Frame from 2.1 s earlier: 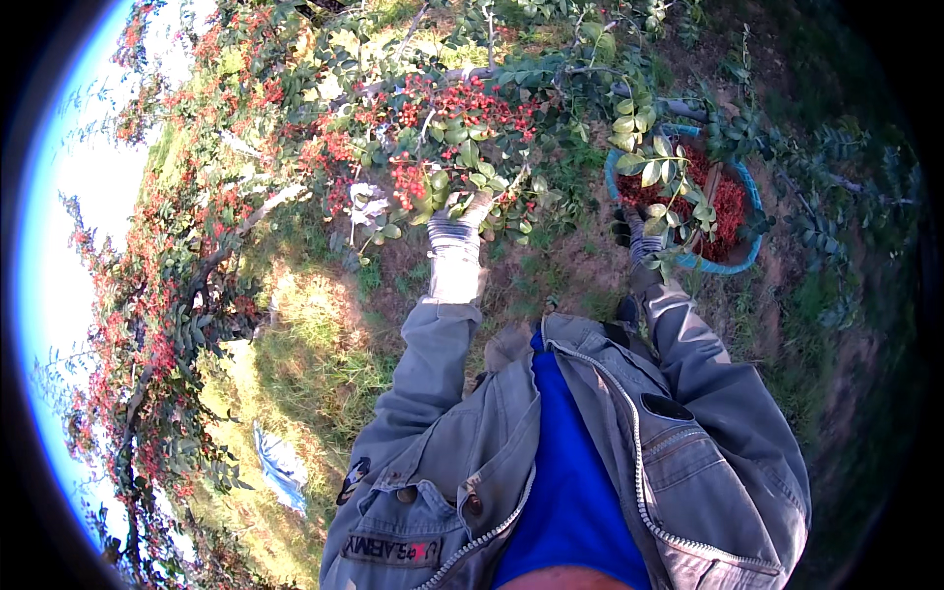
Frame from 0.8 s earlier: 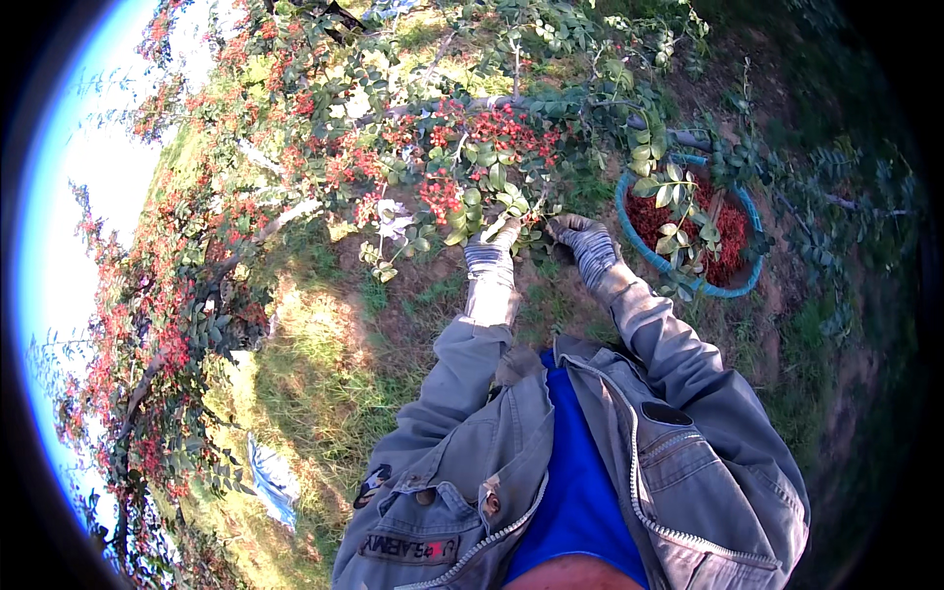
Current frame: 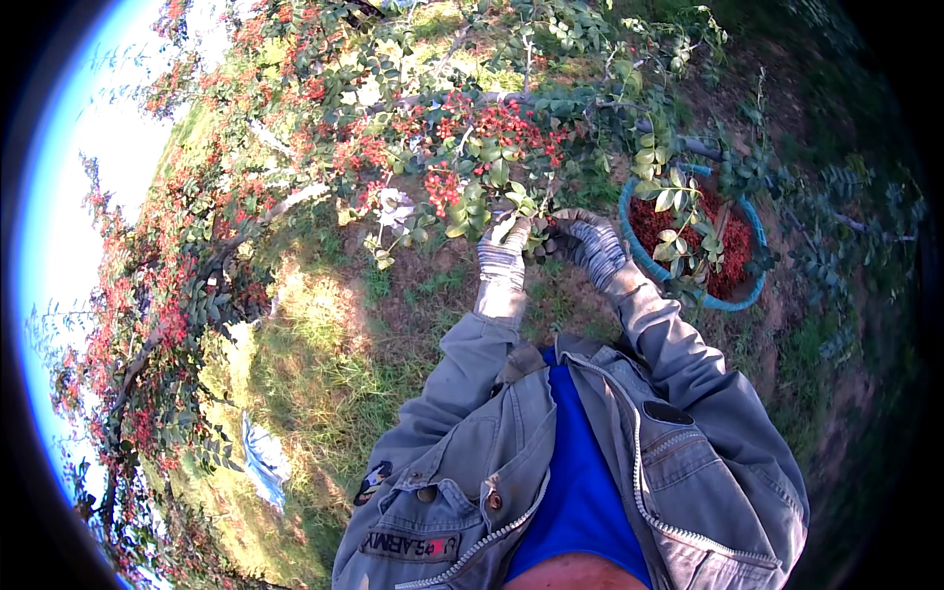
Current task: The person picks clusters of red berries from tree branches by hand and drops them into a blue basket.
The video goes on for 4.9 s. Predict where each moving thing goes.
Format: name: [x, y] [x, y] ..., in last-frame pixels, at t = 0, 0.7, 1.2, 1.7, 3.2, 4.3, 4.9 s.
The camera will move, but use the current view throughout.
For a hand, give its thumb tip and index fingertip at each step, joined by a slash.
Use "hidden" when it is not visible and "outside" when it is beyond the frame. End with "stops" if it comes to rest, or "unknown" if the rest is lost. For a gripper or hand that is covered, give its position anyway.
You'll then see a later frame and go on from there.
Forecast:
small red berry cluster: [541, 223] [561, 229] [608, 239] hidden hidden hidden hidden
thin leafy twig: [544, 202] [548, 210] [544, 196] [538, 199] [574, 210] [584, 207] [582, 209]
left hand: [524, 220]/[523, 213] [535, 228]/[530, 219] [523, 214]/[516, 208] [496, 196]/[492, 193] [607, 273]/[596, 243] [582, 263]/[578, 247] [547, 246]/[530, 234]
right hand: [563, 220]/[557, 218] [556, 228]/[557, 226] [602, 226]/[598, 229] [653, 238]/[649, 238] [575, 228]/[579, 225] [584, 226]/[592, 219] [583, 227]/[588, 223]

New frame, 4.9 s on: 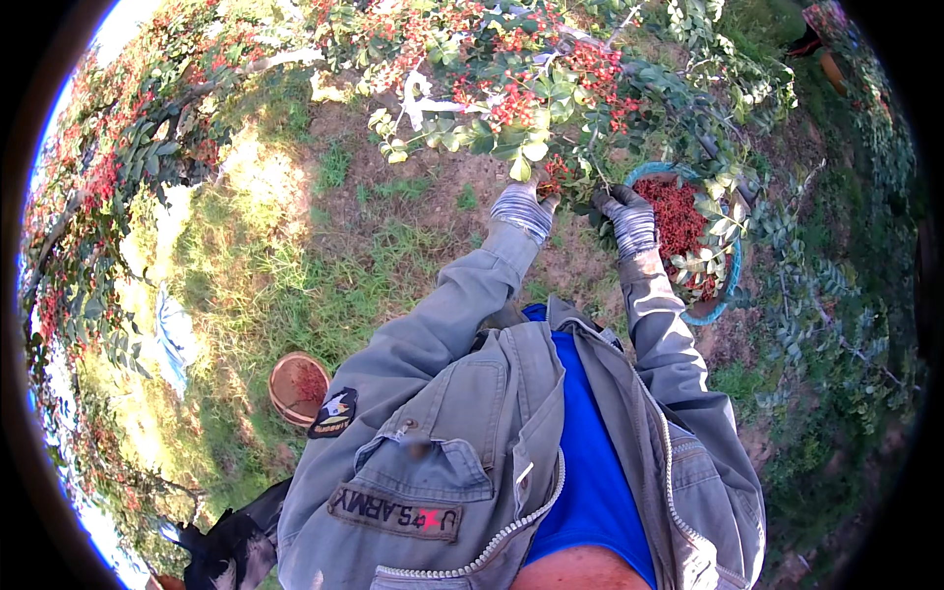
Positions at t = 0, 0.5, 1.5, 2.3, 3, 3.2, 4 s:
bunch of red berries: [553, 177] [554, 176] [553, 175] [539, 174] [512, 199] [520, 198] [544, 169]
left hand: [553, 197]/[539, 178] [554, 198]/[543, 165] [553, 160]/[553, 146] [529, 155]/[536, 147] [513, 193]/[509, 185] [525, 188]/[520, 176] [550, 158]/[550, 150]

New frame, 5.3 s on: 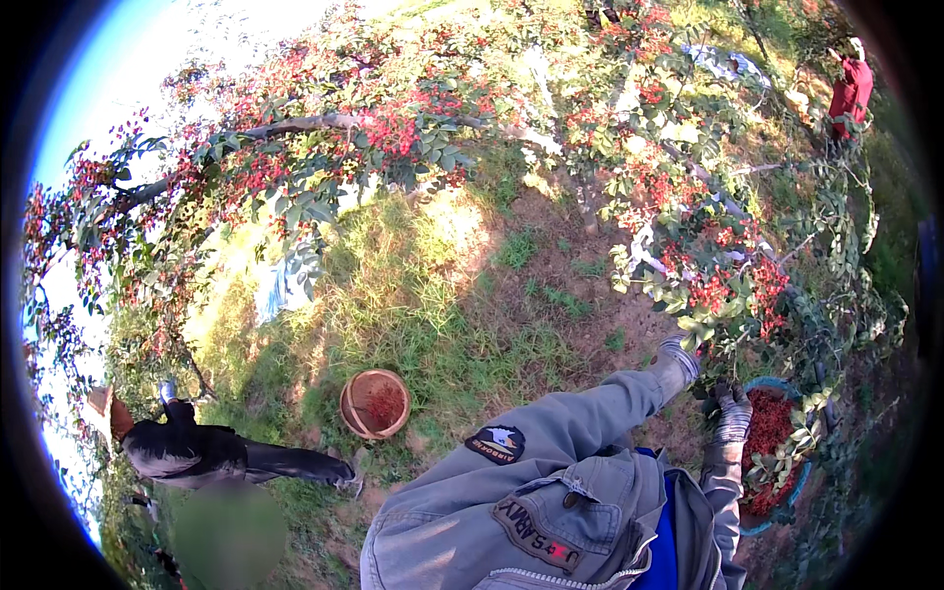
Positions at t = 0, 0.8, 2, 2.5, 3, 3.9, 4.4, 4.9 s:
bunch of red berries: hidden [668, 338] [708, 342] [688, 345] [653, 361] [701, 363] [689, 353] [687, 365]
thin leafy twig: [723, 369] [728, 371] [737, 377] stops
left hand: [689, 326]/[700, 322] [682, 332]/[681, 319] [710, 321]/[711, 322] [692, 331]/[695, 321] [663, 366]/[664, 361] [707, 356]/[709, 346] [700, 359]/[695, 345] [693, 362]/[692, 352]

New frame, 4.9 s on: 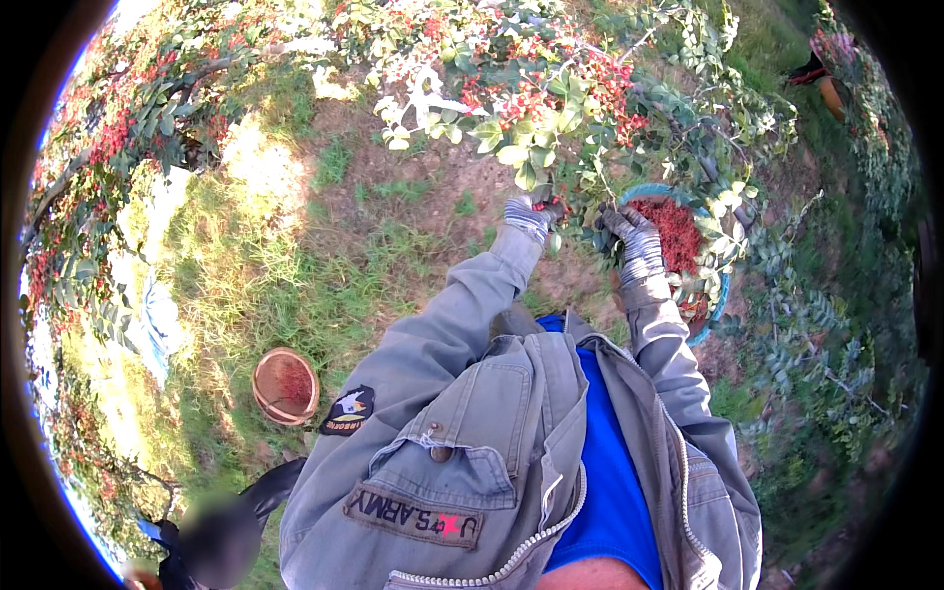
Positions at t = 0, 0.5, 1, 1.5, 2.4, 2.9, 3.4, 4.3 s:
bunch of red berries: [547, 204] [531, 218] [547, 204] [540, 214] [584, 202] [582, 200] [584, 200] [545, 202]
left hand: [552, 199]/[547, 189] [542, 218]/[538, 209] [563, 208]/[559, 200] [561, 212]/[557, 204] [601, 209]/[597, 194] [593, 198]/[587, 189] [592, 199]/[590, 188] [558, 197]/[561, 192]
right hand: [607, 213]/[604, 213] [604, 212]/[601, 210] [607, 213]/[605, 206] [614, 211]/[610, 206] [648, 198]/[629, 196] [647, 200]/[633, 199] [636, 206]/[621, 199] [622, 208]/[610, 202]

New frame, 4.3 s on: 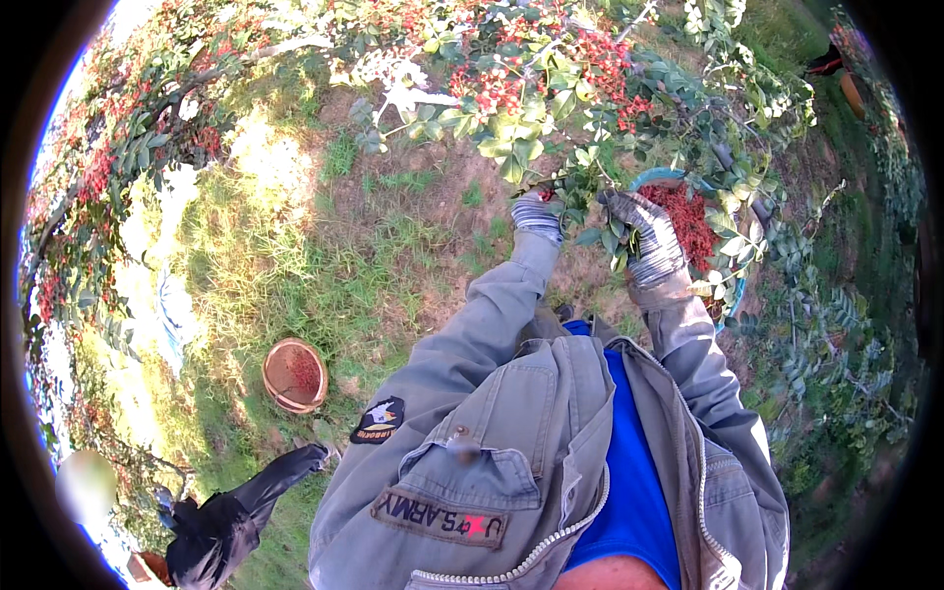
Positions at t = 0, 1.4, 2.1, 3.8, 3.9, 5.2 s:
bunch of red berries: [544, 193] [558, 215] [586, 204] [599, 190] [601, 190] [598, 238]
left hand: [558, 189]/[561, 183] [568, 208]/[567, 199] [597, 197]/[597, 185] [618, 210]/[618, 204] [619, 208]/[618, 203] [613, 226]/[613, 220]
right hand: [618, 202]/[607, 195] [631, 204]/[620, 197] [640, 200]/[633, 197] [634, 204]/[620, 197] stops

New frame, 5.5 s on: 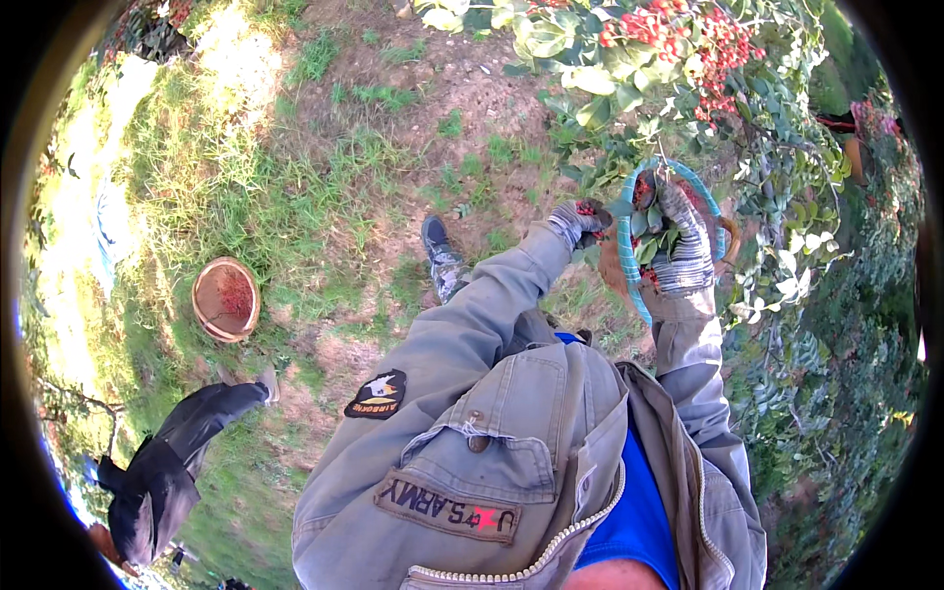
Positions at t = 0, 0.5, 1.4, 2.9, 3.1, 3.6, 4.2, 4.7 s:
bunch of red berries: [592, 215] [566, 204] [582, 190] [585, 204] [581, 206] [594, 247] [605, 249] [614, 250]
thin leafy twig: [659, 152] [636, 189] [629, 145] stops
left hand: [609, 210]/[609, 204] [589, 203]/[587, 197] [601, 192]/[599, 181] [604, 216]/[602, 207] [595, 220]/[596, 212] [615, 231]/[614, 236] [624, 226]/[628, 233] [637, 232]/[640, 233]
right hand: [674, 196]/[655, 183] [594, 233]/[620, 211] [578, 251]/[589, 247] [636, 243]/[646, 231] [633, 247]/[640, 235] [634, 256]/[643, 240] [636, 258]/[653, 241] [642, 256]/[656, 243]

